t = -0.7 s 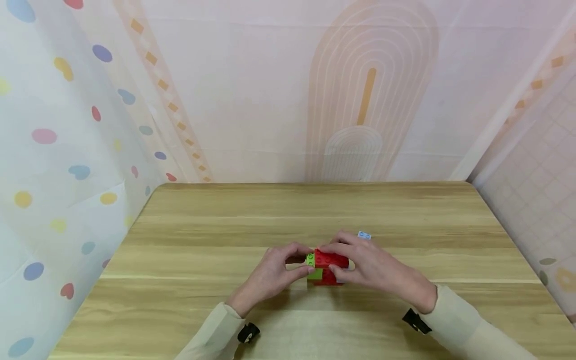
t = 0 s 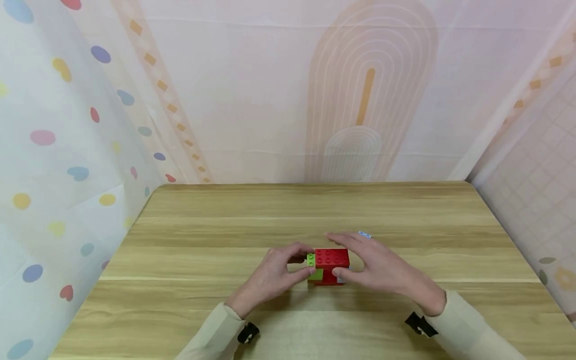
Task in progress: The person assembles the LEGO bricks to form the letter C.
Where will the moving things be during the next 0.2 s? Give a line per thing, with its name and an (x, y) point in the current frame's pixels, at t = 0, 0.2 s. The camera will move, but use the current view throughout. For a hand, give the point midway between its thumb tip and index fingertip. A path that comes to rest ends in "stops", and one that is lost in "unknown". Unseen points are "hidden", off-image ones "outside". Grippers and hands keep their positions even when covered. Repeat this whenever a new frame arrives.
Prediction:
right hand: (316, 253) (331, 246)

